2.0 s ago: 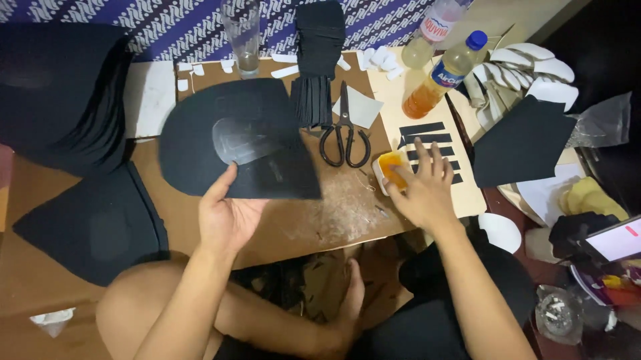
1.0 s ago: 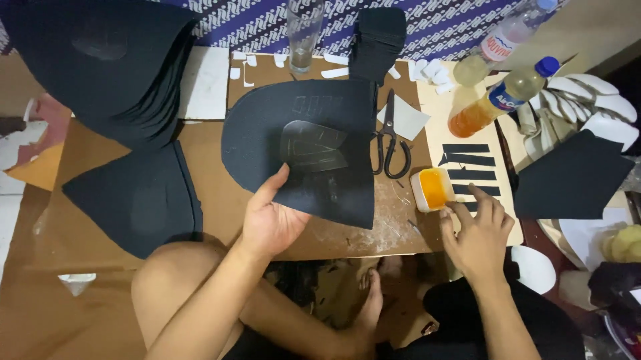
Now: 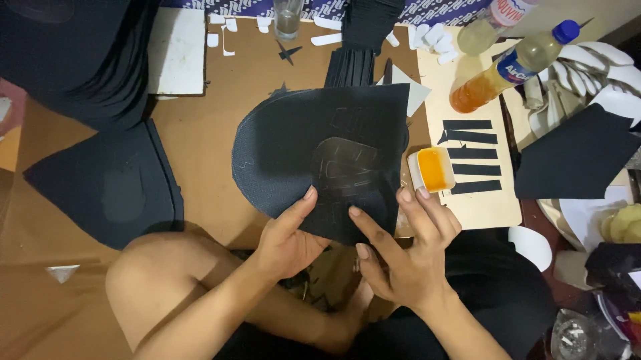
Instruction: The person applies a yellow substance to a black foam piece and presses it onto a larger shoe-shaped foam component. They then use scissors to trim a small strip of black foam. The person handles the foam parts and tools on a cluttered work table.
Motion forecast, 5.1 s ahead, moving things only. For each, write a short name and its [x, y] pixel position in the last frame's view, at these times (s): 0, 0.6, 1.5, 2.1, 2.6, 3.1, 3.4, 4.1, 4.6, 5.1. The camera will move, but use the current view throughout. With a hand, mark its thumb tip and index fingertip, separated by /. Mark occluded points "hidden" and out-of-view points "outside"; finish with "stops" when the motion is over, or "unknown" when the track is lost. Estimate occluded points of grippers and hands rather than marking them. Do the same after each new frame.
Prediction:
right hand: [363, 243]/[356, 212] [361, 242]/[352, 211] [374, 253]/[360, 222] [360, 266]/[350, 228] [346, 256]/[337, 212] [347, 269]/[340, 219] [347, 263]/[337, 211] [348, 262]/[336, 214] [367, 270]/[350, 221] [357, 275]/[332, 227]

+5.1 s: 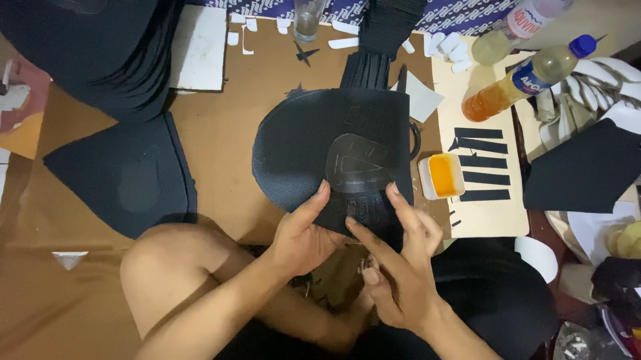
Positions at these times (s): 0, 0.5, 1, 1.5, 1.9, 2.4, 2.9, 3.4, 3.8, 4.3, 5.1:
black shoe-shaped foam piece: [337, 158] [338, 160] [334, 163] [335, 165] [336, 166] [340, 165] [344, 157] [360, 229] [366, 175] [310, 135] [318, 145]
left hand: [326, 186]/[363, 176] [321, 183]/[373, 181] [317, 187]/[368, 180] [319, 187]/[377, 180] [320, 187]/[380, 185] [321, 189]/[374, 182] [313, 174]/[348, 160] [314, 186]/[336, 204] [311, 152]/[342, 158] [303, 159]/[323, 152] [291, 179]/[310, 161]
right hand: [374, 271]/[349, 224] [376, 277]/[363, 222] [348, 255]/[345, 210] [361, 262]/[357, 216] [357, 261]/[347, 215] [362, 264]/[350, 223] [536, 281]/[636, 285] [425, 227]/[499, 150] [429, 199]/[525, 166] [444, 176]/[476, 145] [442, 185]/[440, 190]

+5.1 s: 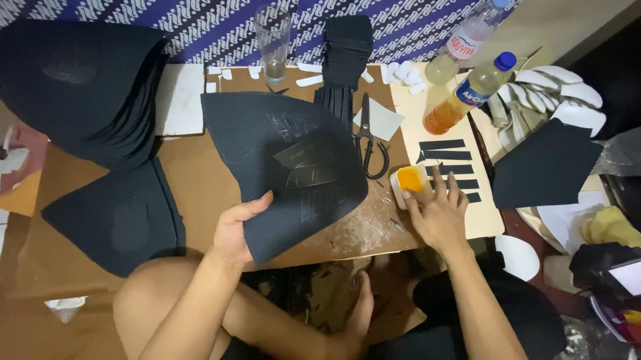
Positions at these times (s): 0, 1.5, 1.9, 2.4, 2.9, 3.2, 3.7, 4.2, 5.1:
black shoe-shaped foam piece: [288, 170] [314, 185] [314, 186] [306, 184] stops
left hand: [267, 203]/[283, 185] [305, 211]/[323, 209] [304, 210]/[324, 208] [299, 205]/[318, 203] [301, 211]/[319, 205] [302, 210]/[323, 205] [297, 206]/[318, 202] [295, 214]/[312, 208] [294, 217]/[312, 206]
right hand: [407, 193]/[409, 198] [349, 232]/[336, 211] [348, 231]/[335, 211] [344, 241]/[329, 225] [362, 228]/[351, 208] [358, 228]/[344, 206] [352, 234]/[338, 217] [371, 231]/[360, 203] [357, 234]/[352, 206]

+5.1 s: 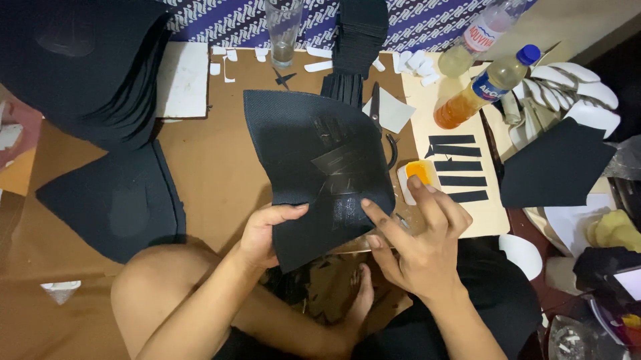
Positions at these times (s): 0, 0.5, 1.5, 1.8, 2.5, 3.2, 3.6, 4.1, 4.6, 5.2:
left hand: [303, 210]/[321, 200] [299, 207]/[322, 201] [295, 215]/[314, 208] [291, 212]/[312, 205] [286, 221]/[312, 208] [284, 221]/[310, 207] [283, 222]/[316, 204] [279, 220]/[309, 202] stops
right hand: [371, 233]/[366, 202] [375, 239]/[364, 211] [382, 246]/[363, 206] [382, 255]/[359, 214] [413, 252]/[387, 208] [374, 260]/[375, 214] [414, 254]/[383, 211] [402, 262]/[372, 216] [392, 264]/[380, 214] [380, 263]/[374, 219]

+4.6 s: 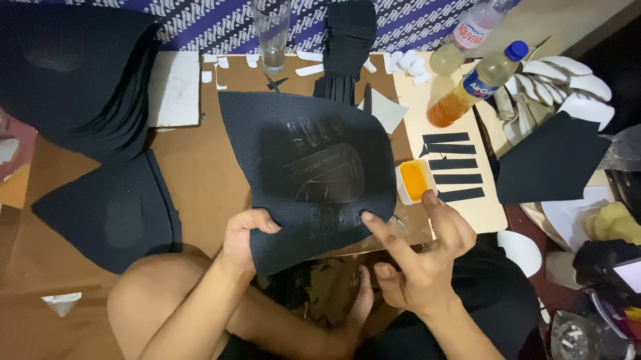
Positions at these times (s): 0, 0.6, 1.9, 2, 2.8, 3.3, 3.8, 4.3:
black shoe-shaped foam piece: [309, 175] [310, 175] [336, 187] [333, 179] [261, 168] [226, 131] [228, 105] [224, 119]
left hand: [271, 226]/[303, 207] [273, 226]/[302, 207] [272, 218]/[293, 177] [266, 189]/[284, 159] [214, 166]/[212, 157] [215, 163]/[202, 167] [227, 118]/[212, 119] [224, 147]/[202, 161]
right hand: [381, 265]/[369, 215] [369, 265]/[363, 221] [415, 199]/[480, 147] [406, 200]/[476, 144] [346, 201]/[383, 149] [366, 198]/[399, 149] [366, 198]/[396, 153] [366, 206]/[395, 158]

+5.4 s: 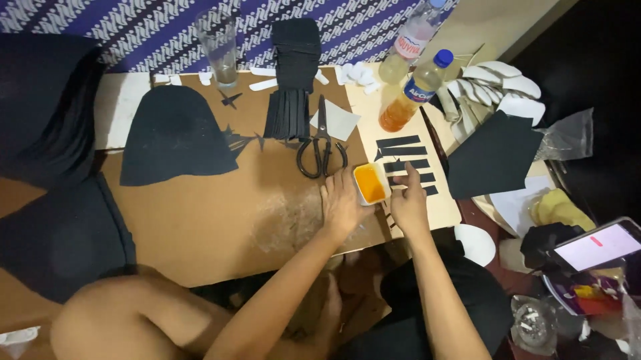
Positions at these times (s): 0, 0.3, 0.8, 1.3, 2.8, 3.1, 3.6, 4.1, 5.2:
small white tub of yellow glue: [371, 184] [354, 183] [339, 198] [340, 198] hidden [315, 194] stops
black scissors: [322, 142] [322, 142] [322, 142] [322, 142] [322, 142] [319, 139] [333, 141] [351, 174] [349, 176]
small black foam strip: [398, 141] [398, 141] [398, 141] [398, 141] [263, 144] [255, 143] [280, 167] [288, 225] [285, 219]
left hand: [371, 207]/[350, 166] [358, 209]/[338, 167] [341, 221]/[324, 180] [341, 222]/[324, 180] [249, 134]/[253, 143] [236, 156]/[237, 120] [262, 169]/[265, 146] [279, 228]/[286, 220] [257, 203]/[254, 223]
right hand: [399, 194]/[408, 165] [397, 200]/[394, 170] [360, 226]/[348, 183] [405, 167]/[412, 151] [260, 190]/[269, 164] [309, 161]/[329, 146] [317, 161]/[336, 148] [313, 206]/[329, 193] [308, 204]/[327, 191]

